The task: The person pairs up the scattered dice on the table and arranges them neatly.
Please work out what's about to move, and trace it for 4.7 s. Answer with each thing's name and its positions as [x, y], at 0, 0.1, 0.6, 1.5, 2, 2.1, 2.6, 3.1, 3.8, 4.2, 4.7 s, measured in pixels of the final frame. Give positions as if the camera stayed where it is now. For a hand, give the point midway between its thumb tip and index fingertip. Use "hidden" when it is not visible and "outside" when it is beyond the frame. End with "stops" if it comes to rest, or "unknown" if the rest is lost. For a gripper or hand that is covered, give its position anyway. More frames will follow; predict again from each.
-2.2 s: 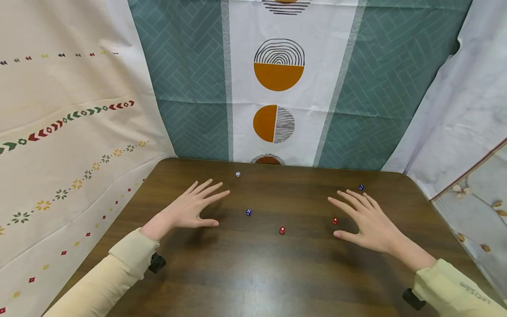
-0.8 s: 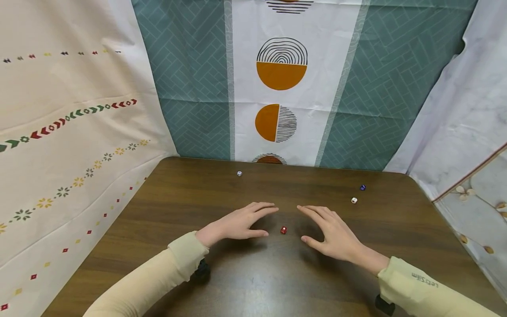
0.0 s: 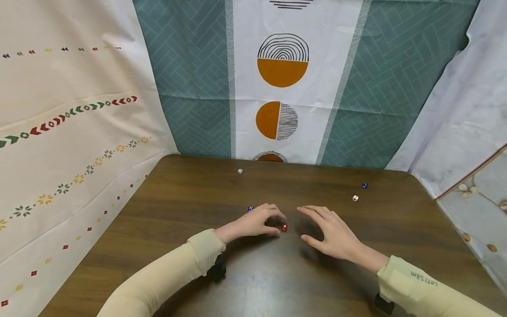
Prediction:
red die: [284, 228] [284, 228] [284, 229] [275, 237] stops
left hand: [281, 228] [282, 230] [282, 229] [272, 238] stops
right hand: [298, 223] [298, 224] [296, 225] [283, 232] [277, 241] [276, 241] [275, 242] [275, 241] [274, 241] [276, 241] [304, 220]

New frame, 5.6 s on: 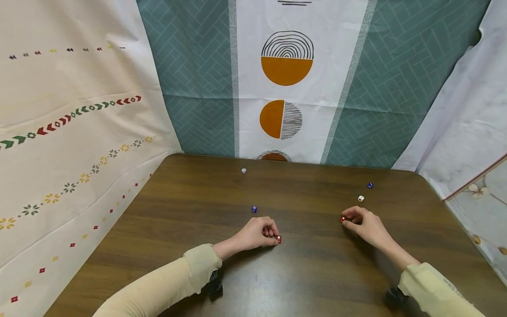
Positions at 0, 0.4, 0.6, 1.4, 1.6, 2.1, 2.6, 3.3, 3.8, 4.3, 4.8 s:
red die: [343, 219] [343, 219] [343, 220] [325, 223] [318, 226] [302, 234] [290, 239] [285, 240] stops
right hand: [341, 219] [341, 223] [341, 223] [323, 227] [317, 229] [300, 237] [288, 242] [283, 242] stops

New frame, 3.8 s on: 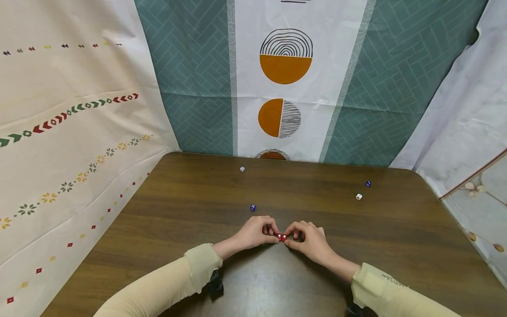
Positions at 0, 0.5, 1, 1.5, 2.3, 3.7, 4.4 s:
left hand: [276, 239] [276, 240] [276, 240] [276, 239] [276, 239] [271, 229] [249, 209]

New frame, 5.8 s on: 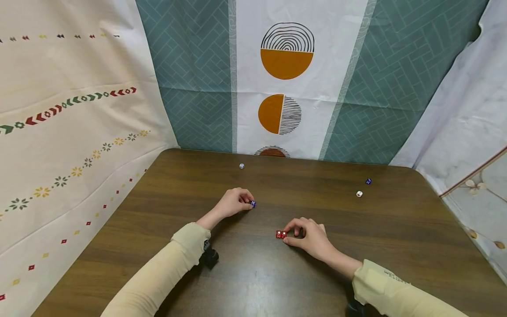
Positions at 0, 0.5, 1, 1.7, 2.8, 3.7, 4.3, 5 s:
blue die: [253, 204] [262, 208] [274, 215] [279, 221] stops
left hand: [251, 206] [259, 209] [270, 217] [276, 223] stops
right hand: [282, 238] [282, 238] [282, 238] [282, 237] [282, 238] [282, 238] [311, 205] [365, 163]

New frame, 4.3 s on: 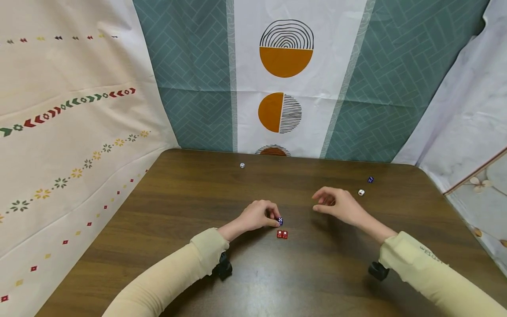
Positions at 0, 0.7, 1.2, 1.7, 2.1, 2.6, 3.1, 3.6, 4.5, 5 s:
blue die: [371, 180] [371, 180] [371, 180] [370, 179] [370, 180] [369, 188] [362, 200] [337, 208] [324, 212] [304, 213]
right hand: [312, 204] [367, 161] [371, 168] [368, 177] [369, 181] [367, 189] [361, 202] [337, 210] [324, 213] [304, 215]

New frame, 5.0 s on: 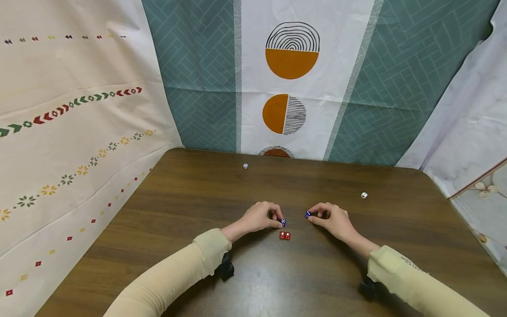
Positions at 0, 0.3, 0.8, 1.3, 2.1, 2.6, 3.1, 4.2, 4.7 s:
blue die: [308, 214] [298, 217] [289, 221] stops
right hand: [307, 217] [296, 220] [288, 224] [287, 225] [287, 226] [287, 226] [287, 226] [287, 226] [304, 208]

